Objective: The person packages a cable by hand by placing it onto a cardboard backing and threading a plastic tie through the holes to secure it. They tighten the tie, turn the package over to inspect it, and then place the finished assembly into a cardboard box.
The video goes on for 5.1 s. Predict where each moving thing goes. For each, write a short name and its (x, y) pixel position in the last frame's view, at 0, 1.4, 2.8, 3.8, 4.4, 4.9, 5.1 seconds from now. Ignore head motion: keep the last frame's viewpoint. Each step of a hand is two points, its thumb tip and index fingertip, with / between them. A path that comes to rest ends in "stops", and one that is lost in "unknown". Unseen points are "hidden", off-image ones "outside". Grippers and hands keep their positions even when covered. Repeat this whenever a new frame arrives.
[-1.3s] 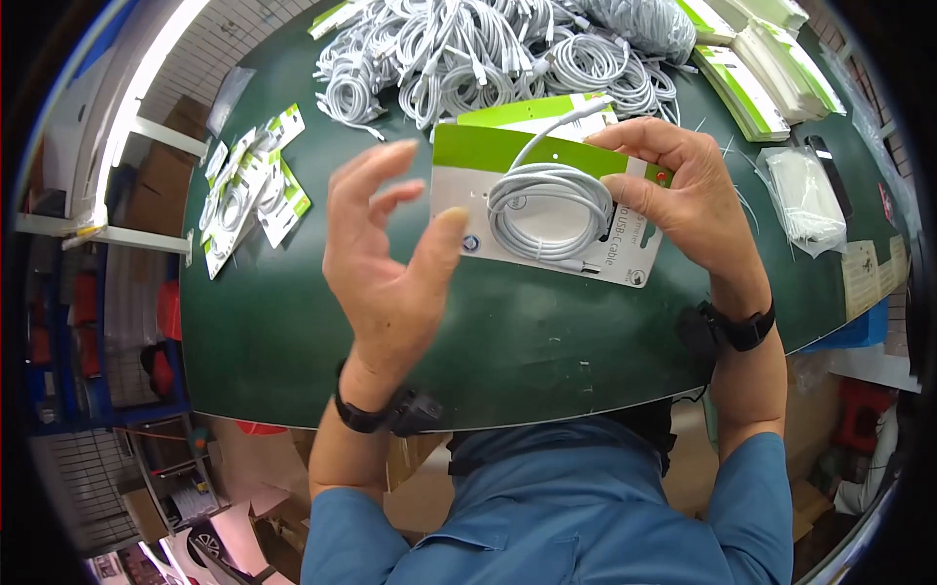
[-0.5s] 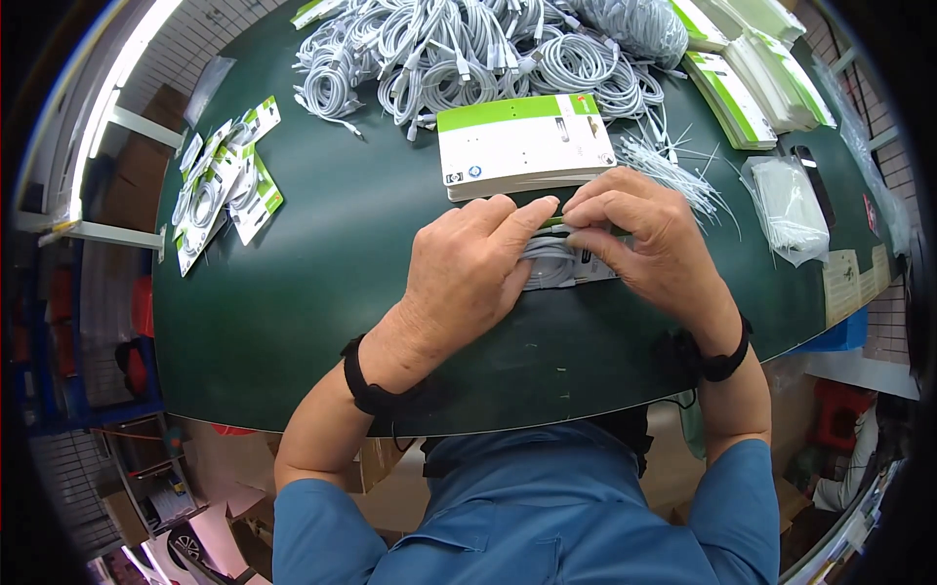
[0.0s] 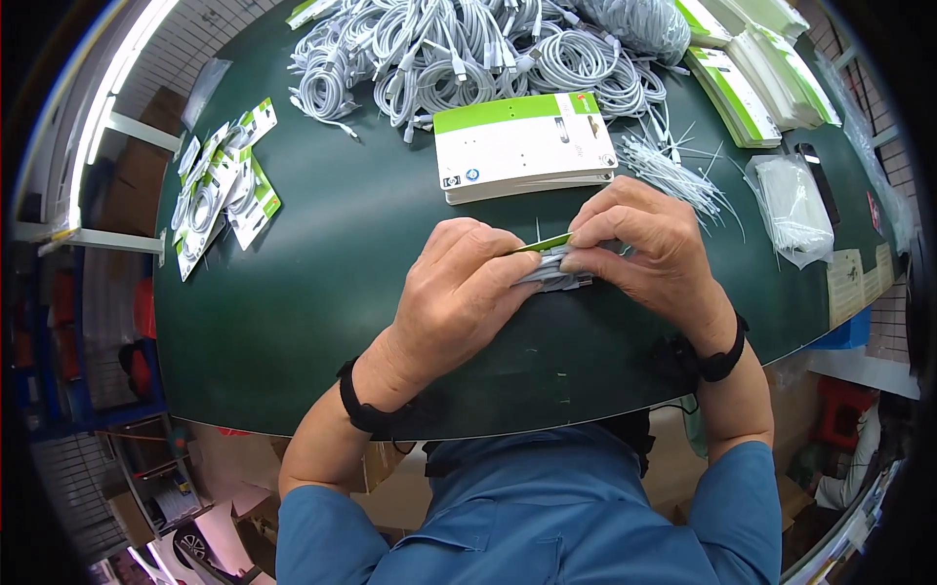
green and white card with coiled cable: (545, 263) (541, 270) (624, 266) (594, 286) stops
white zip tie: hidden hidden hidden (613, 225) (603, 228) (596, 221) (590, 226)
left hand: (520, 275)/(530, 256) (499, 278)/(511, 269) (589, 274)/(574, 270) (559, 286)/(571, 283) (563, 295)/(573, 286) (555, 287)/(569, 281) (554, 288)/(567, 282)
right hand: (573, 260)/(580, 244) (663, 177)/(666, 166) (676, 117)/(678, 106) (609, 196)/(613, 205) (595, 202)/(601, 214) (591, 202)/(597, 213) (585, 207)/(592, 219)

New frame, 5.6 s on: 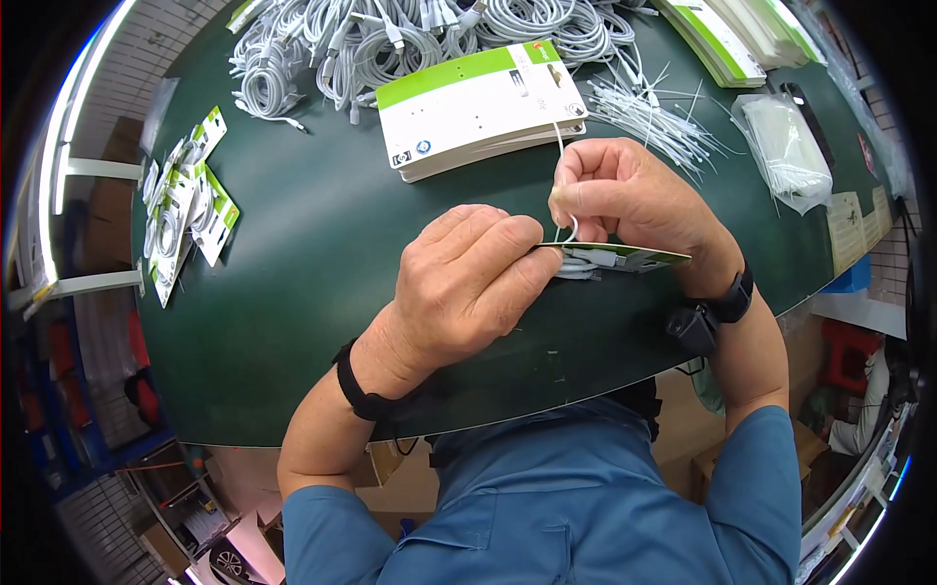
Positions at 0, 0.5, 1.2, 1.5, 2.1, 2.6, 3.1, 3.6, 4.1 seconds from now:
green and white card with coiled cable: (574, 260) (572, 262) (574, 257) (579, 255) (578, 258) (572, 272) (531, 246) (531, 239) (544, 245)
white zip tie: (561, 190) (558, 200) (561, 217) (566, 222) (579, 268) (553, 218) (521, 162) (522, 159) (530, 161)
left hand: (529, 261)/(543, 253) (530, 262)/(542, 256) (530, 257)/(545, 251) (535, 253)/(545, 249) (538, 259)/(548, 255) (525, 260)/(550, 247) (500, 224)/(507, 197) (505, 212)/(517, 181) (513, 216)/(523, 190)
right hand: (550, 189)/(564, 197) (543, 195)/(558, 201) (552, 219)/(560, 219) (560, 181)/(564, 196) (558, 196)/(560, 201) (554, 211)/(553, 211) (562, 212)/(559, 193) (543, 198)/(544, 186) (545, 186)/(546, 162)

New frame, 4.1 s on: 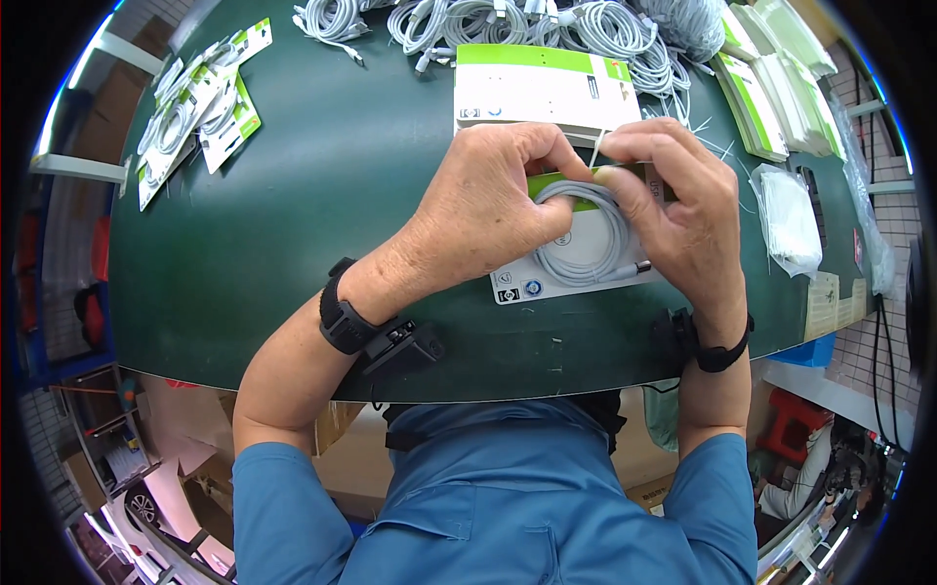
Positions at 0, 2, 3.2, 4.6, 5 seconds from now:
white zip tie: (594, 155) (581, 178) (598, 226) (610, 209) (608, 206)
left hand: (557, 200)/(572, 180) (563, 219)/(573, 202) (561, 206)/(589, 191) stops
right hand: (601, 181)/(609, 160) (584, 158)/(584, 148) (609, 232)/(603, 218) (608, 214)/(626, 210) (608, 210)/(622, 205)

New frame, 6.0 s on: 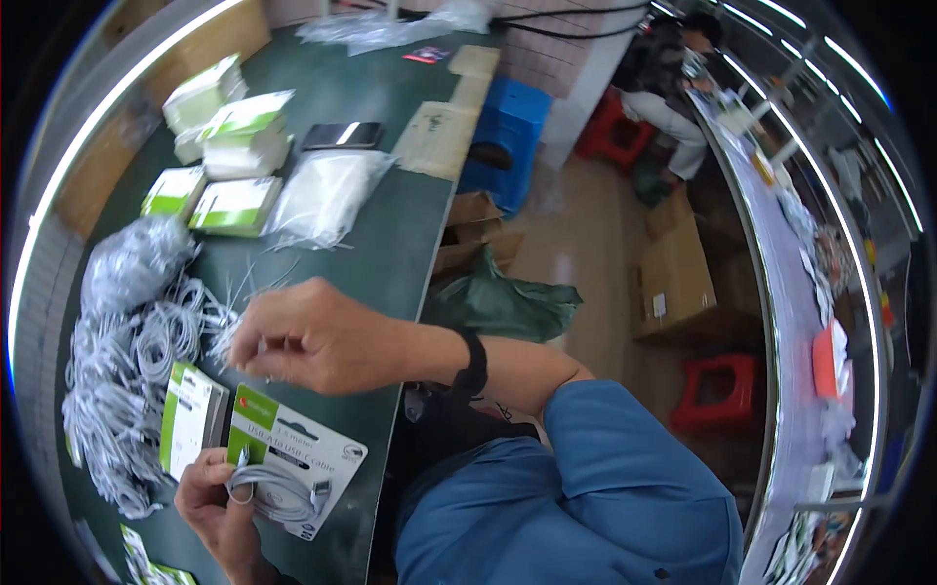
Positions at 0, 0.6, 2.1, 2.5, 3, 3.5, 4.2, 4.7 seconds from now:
green and white card with coiled cable: (284, 468) (318, 387) (357, 394) (281, 445) (285, 433) (218, 440) (205, 436) (182, 428)
left hand: (245, 483)/(229, 473) (294, 373)/(290, 345) (317, 422)/(342, 392) (280, 462)/(266, 435) (287, 444)/(268, 425) (223, 454)/(197, 442) (213, 448)/(191, 438) (185, 452)/(166, 447)
right hand: (257, 370)/(244, 362) (356, 385)/(364, 357) (324, 340)/(323, 337) (251, 398)/(249, 398) (244, 388)/(245, 387) (180, 305)/(177, 302) (206, 425)/(184, 437) (179, 383)/(162, 350)

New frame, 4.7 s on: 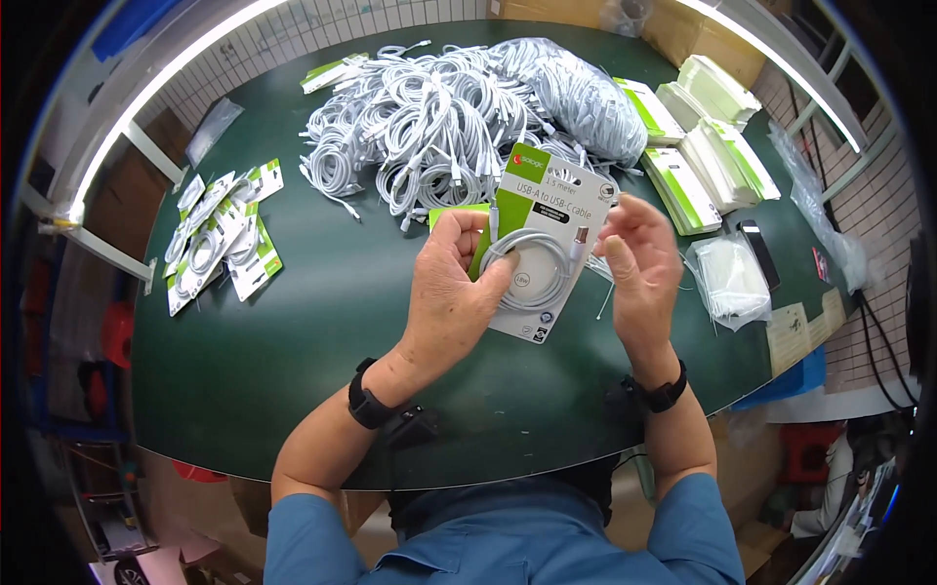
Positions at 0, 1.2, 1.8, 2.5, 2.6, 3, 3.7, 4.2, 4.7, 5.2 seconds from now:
green and white card with coiled cable: (539, 246) (572, 246) (550, 290) (541, 280) (544, 284) (544, 279) (527, 296) (535, 309) (532, 336) (487, 292)
white zip tie: hidden hidden hidden hidden hidden hidden hidden hidden (565, 304) (541, 294)
white zip tie: hidden hidden hidden hidden hidden hidden hidden hidden (622, 263) (598, 280)
left hand: (511, 255)/(496, 225) (548, 283)/(539, 239) (557, 301)/(555, 237) (540, 275)/(535, 253) (544, 279)/(542, 256) (549, 275)/(546, 245) (528, 300)/(524, 267) (541, 314)/(528, 295) (520, 345)/(518, 325) (491, 319)/(488, 291)
right hand: (604, 238)/(616, 202) (585, 251)/(577, 230) (568, 324)/(562, 256) (570, 289)/(584, 236) (573, 282)/(592, 238) (570, 272)/(579, 251) (615, 263)/(612, 253) (609, 283)/(611, 274) (608, 260)/(608, 254) (588, 264)/(584, 265)

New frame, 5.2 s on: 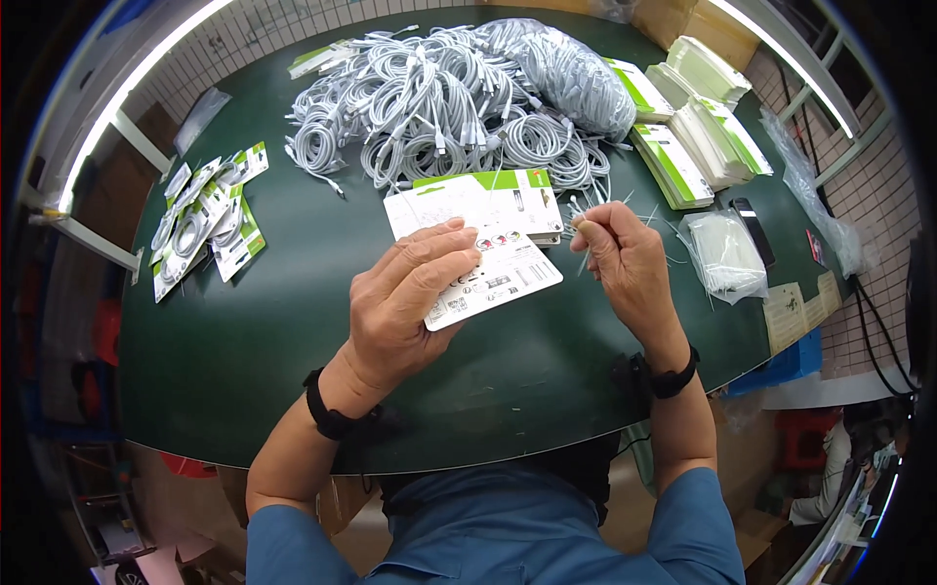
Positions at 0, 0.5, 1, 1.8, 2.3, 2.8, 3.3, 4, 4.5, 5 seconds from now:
green and white card with coiled cable: (471, 252) (464, 309) (435, 291) (434, 285) (454, 337) (509, 300) (503, 287) (510, 284) (502, 272) (509, 276)
white zip tie: (528, 255) (503, 247) (486, 230) (491, 229) (489, 280) hidden hidden hidden hidden hidden
white zip tie: (589, 246) (588, 309) (552, 338) (534, 334) (526, 342) (531, 229) (533, 253) (534, 292) (513, 300) (517, 300)
left hand: (476, 281)/(472, 250) (486, 347)/(472, 320) (459, 335)/(441, 323) (464, 335)/(447, 321) (473, 368)/(469, 356) (500, 276)/(502, 270) (479, 232)/(496, 227) (507, 279)/(507, 243) (494, 257)/(494, 219) (495, 258)/(498, 220)
right hand: (577, 229)/(573, 231) (565, 316)/(587, 302) (547, 346)/(558, 335) (524, 342)/(535, 331) (517, 362)/(516, 351) (545, 240)/(550, 216) (509, 295)/(503, 291) (522, 282)/(529, 276) (505, 340)/(531, 336) (502, 349)/(535, 333)

